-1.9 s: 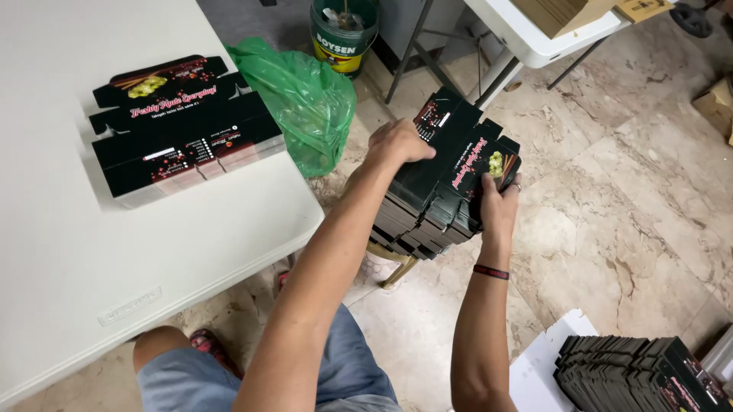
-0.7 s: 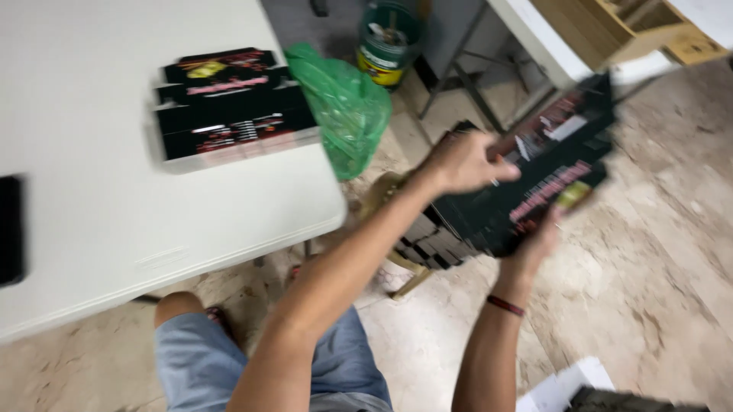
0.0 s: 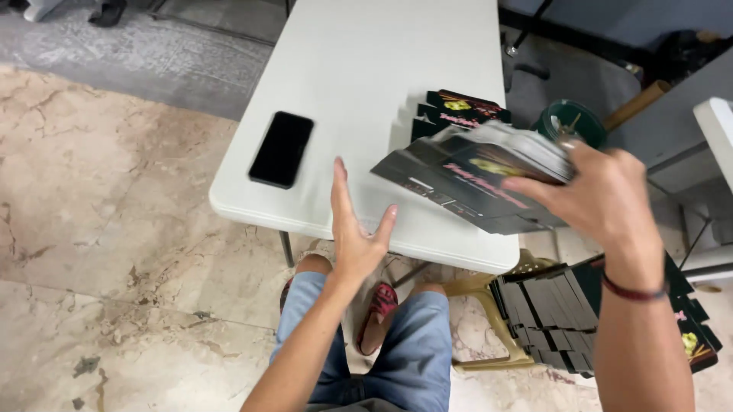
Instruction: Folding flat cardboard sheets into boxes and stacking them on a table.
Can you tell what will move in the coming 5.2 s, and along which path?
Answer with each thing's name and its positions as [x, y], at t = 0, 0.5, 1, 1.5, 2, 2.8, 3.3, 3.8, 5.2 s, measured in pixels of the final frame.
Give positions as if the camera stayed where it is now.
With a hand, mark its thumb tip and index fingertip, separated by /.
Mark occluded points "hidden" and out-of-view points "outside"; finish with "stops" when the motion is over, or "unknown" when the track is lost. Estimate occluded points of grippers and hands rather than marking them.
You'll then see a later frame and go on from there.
bundle of flat black printed cardboard box sheets: [481, 177] [443, 178] [447, 180] [452, 167] [451, 178] [449, 180] [451, 195] [440, 177] [452, 206]
left hand: [393, 208]/[336, 164] [385, 186]/[373, 133] [396, 184]/[382, 171] [389, 183]/[373, 138] [394, 187]/[380, 152] [436, 161]/[442, 130] [452, 161]/[450, 145] [442, 162]/[438, 129] [388, 200]/[389, 160]
right hand: [511, 185]/[562, 190] [491, 183]/[505, 136] [515, 183]/[545, 133] [528, 191]/[526, 163] [458, 155]/[509, 54] [480, 162]/[494, 134] unknown

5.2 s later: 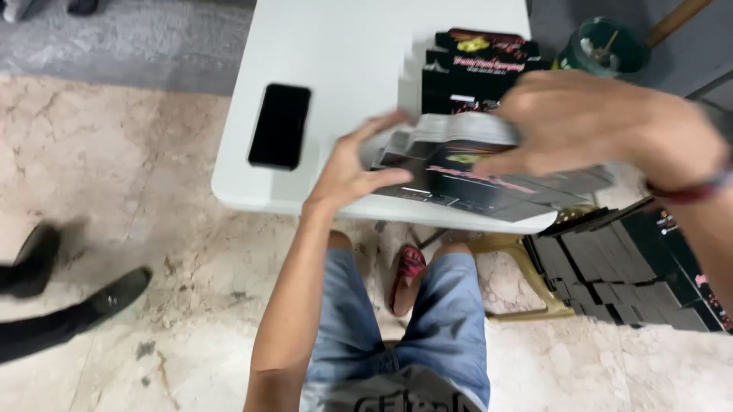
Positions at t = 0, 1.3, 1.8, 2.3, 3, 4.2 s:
bundle of flat black printed cardboard box sheets: [475, 172] [346, 281] [331, 303] [342, 285] [351, 330] [350, 345]
left hand: [399, 173]/[395, 124] [340, 313]/[317, 315] [326, 340]/[312, 305] [324, 331]/[319, 290] [283, 292]/[270, 254] [341, 279]/[349, 266]

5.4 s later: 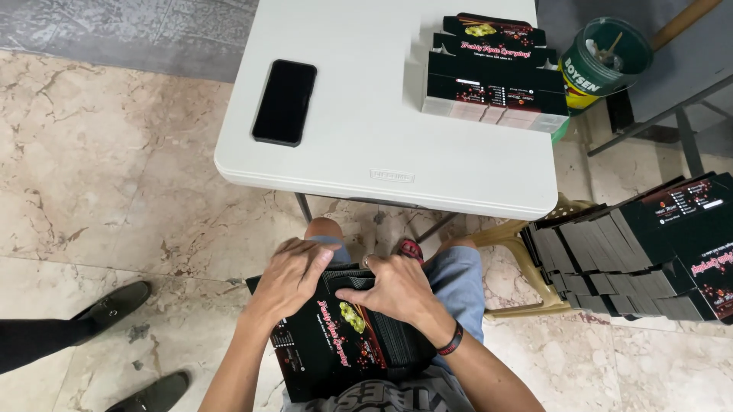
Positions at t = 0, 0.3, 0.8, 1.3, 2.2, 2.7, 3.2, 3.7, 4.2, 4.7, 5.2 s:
bundle of flat black printed cardboard box sheets: [341, 338] [341, 336] [340, 337] [335, 339] [339, 338] [339, 323] [343, 334] [344, 335] [356, 329] stops
left hand: [331, 250]/[342, 251] [342, 252]/[346, 249] [332, 260]/[310, 288] [334, 262]/[314, 292] [336, 248]/[317, 280] [336, 235]/[318, 258] [332, 253]/[315, 282] [324, 256]/[309, 286] [303, 258]/[300, 293] [293, 265]/[299, 295] [290, 267]/[298, 296]
right hand: [340, 299]/[368, 275] [341, 297]/[371, 271] [343, 305]/[367, 286] [336, 310]/[367, 284] [346, 296]/[373, 276] [343, 274]/[367, 255] [344, 296]/[369, 276] [343, 304]/[377, 285] [424, 261]/[399, 265] [420, 352]/[401, 332] [416, 338]/[406, 331]

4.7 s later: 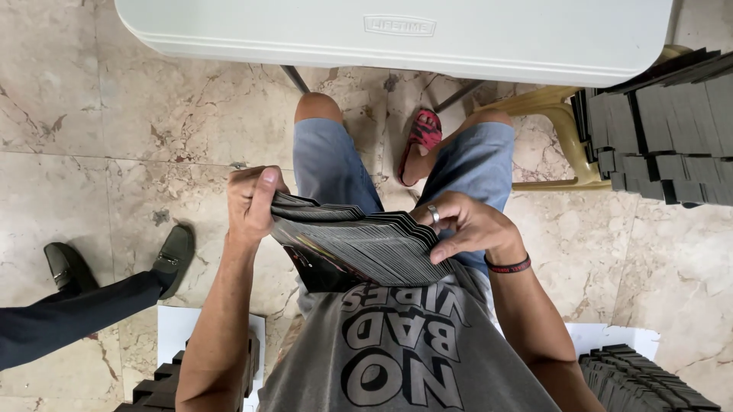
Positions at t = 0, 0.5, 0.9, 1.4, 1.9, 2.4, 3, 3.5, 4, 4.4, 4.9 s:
right hand: [430, 264]/[409, 241] [426, 249]/[415, 240] [425, 258]/[411, 242] [425, 248]/[415, 236] [412, 262]/[395, 217] [416, 252]/[400, 213] [412, 243]/[385, 215] [409, 253]/[392, 213] [407, 252]/[392, 213] [408, 225]/[382, 220] [401, 254]/[389, 219]

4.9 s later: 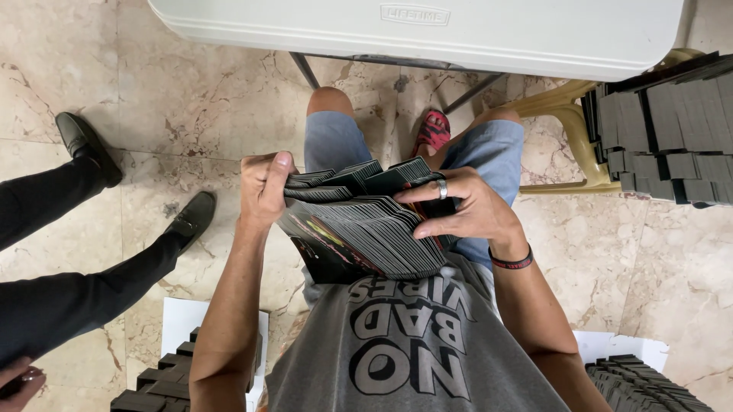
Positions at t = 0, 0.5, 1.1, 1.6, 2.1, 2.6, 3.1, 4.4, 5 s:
bundle of flat black printed cardboard box sheets: [364, 227] [360, 227] [362, 227] [352, 224] [352, 204] [352, 205] [353, 215] [351, 221] [353, 222]
left hand: [284, 156]/[291, 190] [285, 153]/[293, 188] [283, 153]/[290, 188] [294, 142]/[284, 179] [301, 128]/[299, 168] [310, 125]/[301, 165] [308, 131]/[296, 168] stops
right hand: [412, 235]/[401, 200] [412, 196]/[395, 189] [408, 232]/[397, 191] [414, 181]/[390, 174] [393, 200]/[399, 157] [396, 197]/[405, 159] [393, 202]/[402, 156] stops

